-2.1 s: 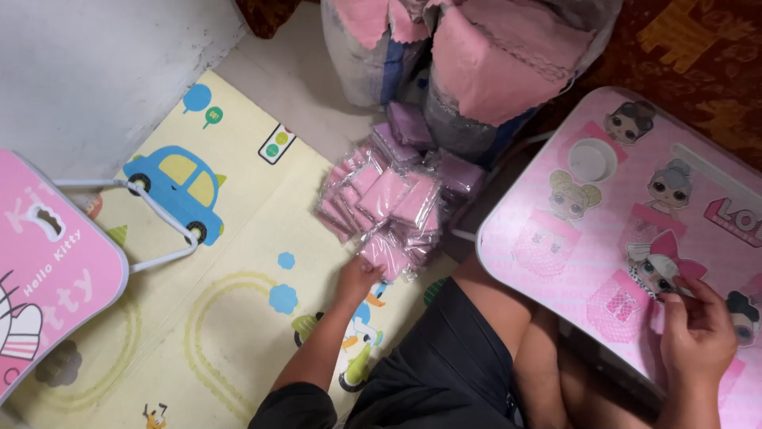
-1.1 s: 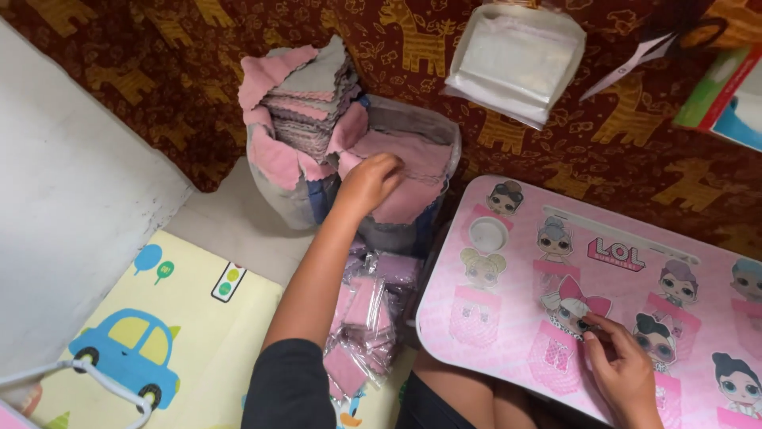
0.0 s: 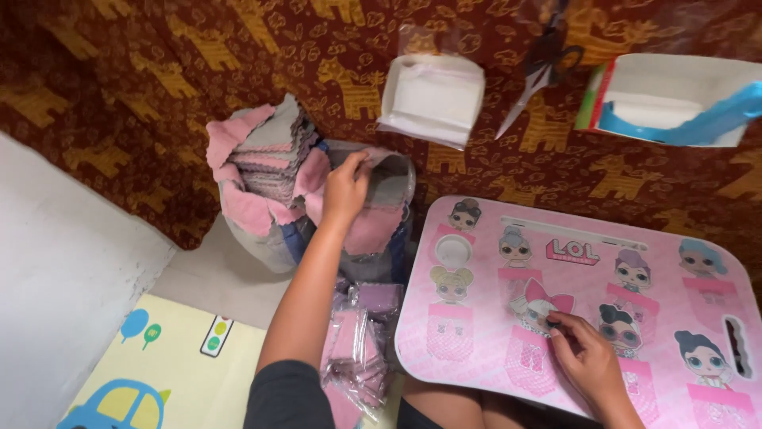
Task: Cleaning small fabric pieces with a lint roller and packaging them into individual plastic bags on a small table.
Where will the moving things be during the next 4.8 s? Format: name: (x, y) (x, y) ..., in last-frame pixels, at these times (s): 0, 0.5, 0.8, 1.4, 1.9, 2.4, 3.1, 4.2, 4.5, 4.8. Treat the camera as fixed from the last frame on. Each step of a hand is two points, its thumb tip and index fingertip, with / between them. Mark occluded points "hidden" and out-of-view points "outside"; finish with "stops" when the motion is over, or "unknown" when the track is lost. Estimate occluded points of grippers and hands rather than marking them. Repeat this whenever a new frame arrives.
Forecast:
pink and grey fabric piece: (371, 162) (542, 299) (595, 347) (573, 313) (573, 315) (563, 313) (569, 313) (554, 318) (558, 319) (568, 316)
blue lint roller: (691, 125) (691, 125) (691, 125) (691, 125) (691, 125) (691, 125) (689, 247) (577, 301) (577, 309) (586, 414)
left hand: (367, 169)/(366, 156) (504, 281)/(520, 277) (552, 291)/(559, 281) (543, 324)/(544, 275) (536, 322)/(537, 274) (528, 314)/(526, 273) stops
right hand: (554, 337)/(551, 318) (554, 313)/(563, 281) (624, 327)/(629, 322) (585, 337)/(595, 306) (668, 261)/(683, 226) (728, 136)/(658, 105) (735, 327)/(758, 263) (580, 340)/(584, 306) (582, 353)/(585, 317) outside/(602, 420)

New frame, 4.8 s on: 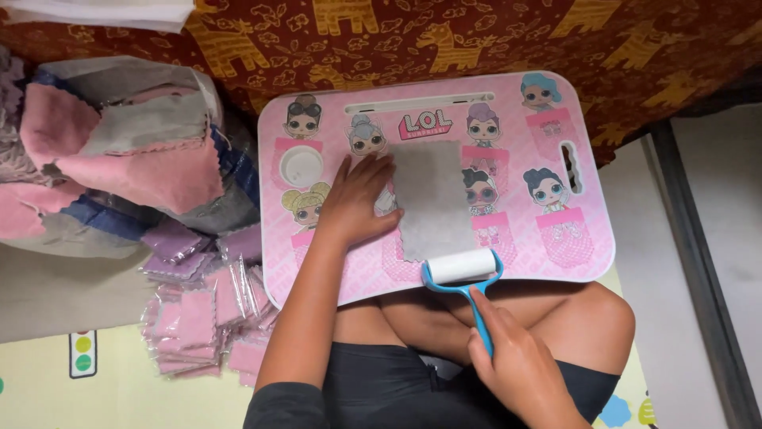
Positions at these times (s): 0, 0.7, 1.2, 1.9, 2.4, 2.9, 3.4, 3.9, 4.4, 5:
pink and grey fabric piece: (433, 200) (416, 205) (431, 201) (426, 201) (424, 198) (426, 203) (423, 185) (425, 185) (426, 201) (430, 199)
blue lint roller: (467, 282) (414, 158) (461, 272) (464, 215) (448, 214) (463, 260) (415, 213) (415, 211) (457, 210) (500, 132)
left hand: (399, 213)/(391, 166) (365, 184)/(365, 144) (398, 205)/(392, 168) (398, 209)/(392, 170) (393, 205)/(385, 166) (394, 206)/(387, 170) (378, 177)/(382, 153) (375, 176)/(376, 145) (401, 207)/(392, 163) (400, 200)/(391, 166)
right hand: (476, 340)/(477, 288) (420, 199)/(423, 155) (472, 326)/(469, 278) (472, 264)/(470, 224) (454, 262)/(456, 215) (474, 314)/(475, 264) (425, 253)/(421, 216) (430, 261)/(423, 221) (464, 257)/(461, 217) (491, 173)/(503, 140)

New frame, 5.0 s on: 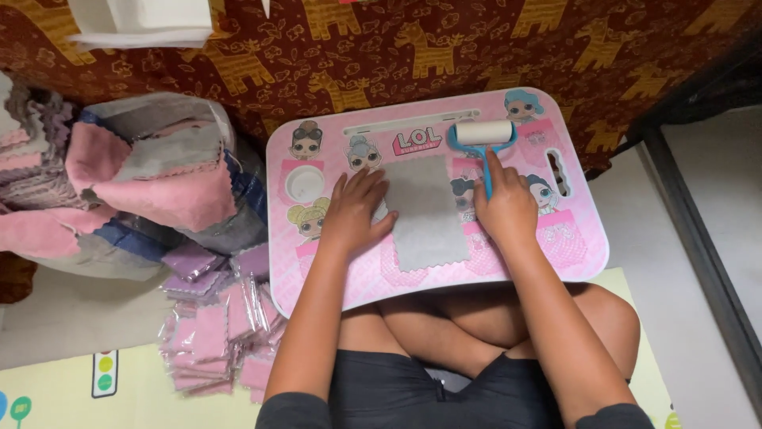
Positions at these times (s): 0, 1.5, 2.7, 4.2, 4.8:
pink and grey fabric piece: (425, 212) (413, 199) (403, 212) (407, 201) (409, 207)
blue lint roller: (485, 147) (486, 146) (423, 194) (450, 252) (430, 174)
left hand: (396, 215)/(387, 184) (382, 187)/(385, 179) (379, 200)/(389, 186) (384, 199)/(393, 185) (387, 211)/(393, 188)
right hand: (481, 185)/(490, 154) (440, 175)/(430, 164) (441, 230)/(426, 202) (466, 293)/(453, 264) (440, 208)/(430, 177)

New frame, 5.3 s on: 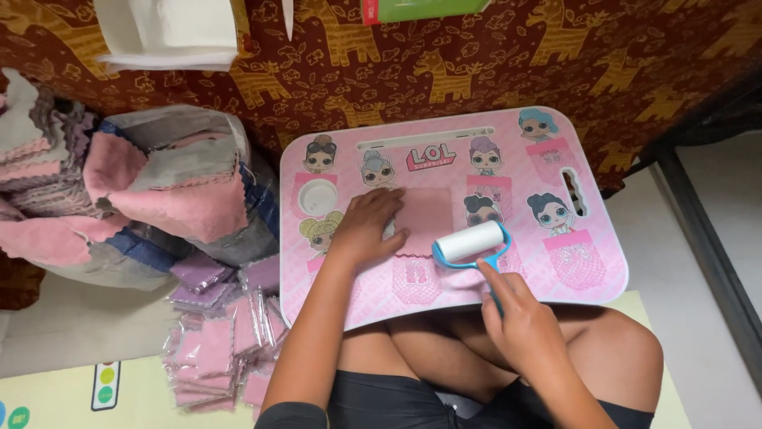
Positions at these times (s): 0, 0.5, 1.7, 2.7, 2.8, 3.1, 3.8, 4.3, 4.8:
pink and grey fabric piece: (424, 222) (425, 210) (423, 219) (422, 198) (422, 196) (423, 240) (423, 224) (424, 220) (404, 225)
blue lint roller: (476, 255) (438, 237) (510, 183) (509, 175) (509, 175) (509, 175) (509, 175) (509, 175) (436, 222)
left hand: (405, 236)/(402, 204) (389, 216)/(400, 195) (400, 217)/(393, 189) (396, 204)/(403, 195) (400, 217)/(405, 214) (401, 275)/(408, 263) (401, 221)/(399, 214) (404, 216)/(405, 211) (399, 226)/(405, 217)
right hand: (491, 303)/(483, 262) (448, 280)/(440, 242) (509, 220)/(512, 187) (447, 200)/(440, 187) (453, 221)/(445, 211) (452, 272)/(449, 266) (444, 218)/(446, 213) (483, 202)/(515, 179) (457, 232)/(448, 217)

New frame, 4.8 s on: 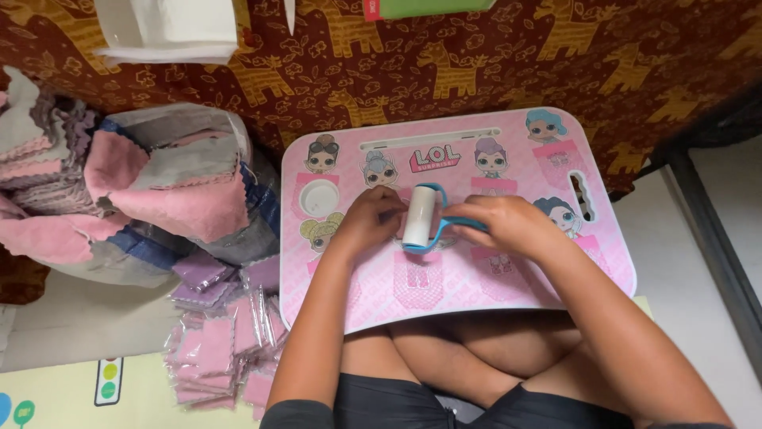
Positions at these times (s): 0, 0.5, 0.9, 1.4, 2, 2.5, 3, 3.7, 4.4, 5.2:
pink and grey fabric piece: (405, 222) (419, 223) (423, 224) (414, 207) (409, 222) (407, 209) (410, 222) (409, 212) (425, 198) (418, 209)
blue lint roller: (437, 219) (460, 220) (469, 221) (485, 232) (423, 215) (443, 235) (416, 204) (480, 219) (502, 211) (429, 189)
left hand: (399, 223)/(405, 214) (400, 225)/(406, 215) (402, 223)/(407, 213) (412, 226)/(400, 237) (377, 223)/(388, 218) (378, 223)/(394, 216) (367, 216)/(380, 192) (392, 215)/(386, 201) (416, 226)/(428, 214) (420, 245)/(421, 237)
right hand: (458, 229)/(449, 214) (487, 229)/(478, 219) (497, 230)/(484, 219) (499, 271)/(496, 232) (439, 245)/(428, 220) (463, 266)/(450, 238) (434, 224)/(422, 205) (499, 258)/(497, 225) (514, 248)/(518, 218) (435, 212)/(431, 188)

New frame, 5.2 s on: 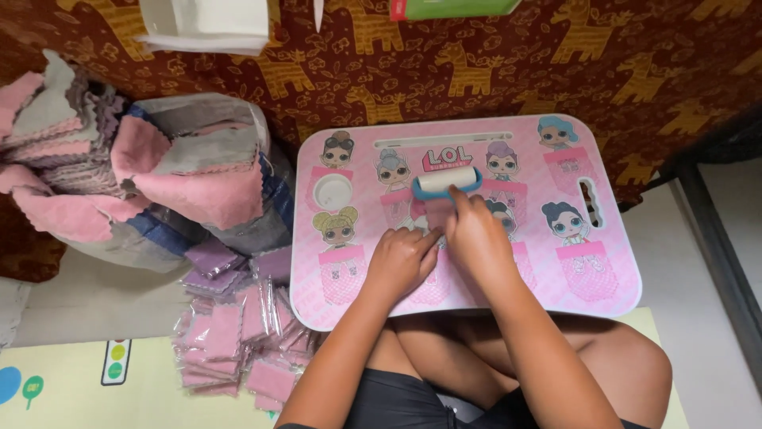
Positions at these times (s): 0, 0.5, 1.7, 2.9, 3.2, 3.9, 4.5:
pink and grey fabric piece: (438, 211) (442, 215) (440, 214) (443, 193) (442, 197) (446, 216) (446, 216)
blue lint roller: (450, 192) (471, 198) (454, 193) (470, 219) (504, 193) (625, 43) outside
left hand: (437, 247)/(438, 239) (421, 235)/(422, 221) (421, 242)/(419, 211) (427, 243)/(427, 220) (433, 247)/(437, 222) (427, 268)/(439, 238) (426, 272)/(433, 242)
right hand: (454, 216)/(451, 192) (479, 229)/(477, 198) (458, 214)/(455, 192) (477, 245)/(474, 219) (509, 225)/(514, 192) (633, 121)/(689, 47) outside

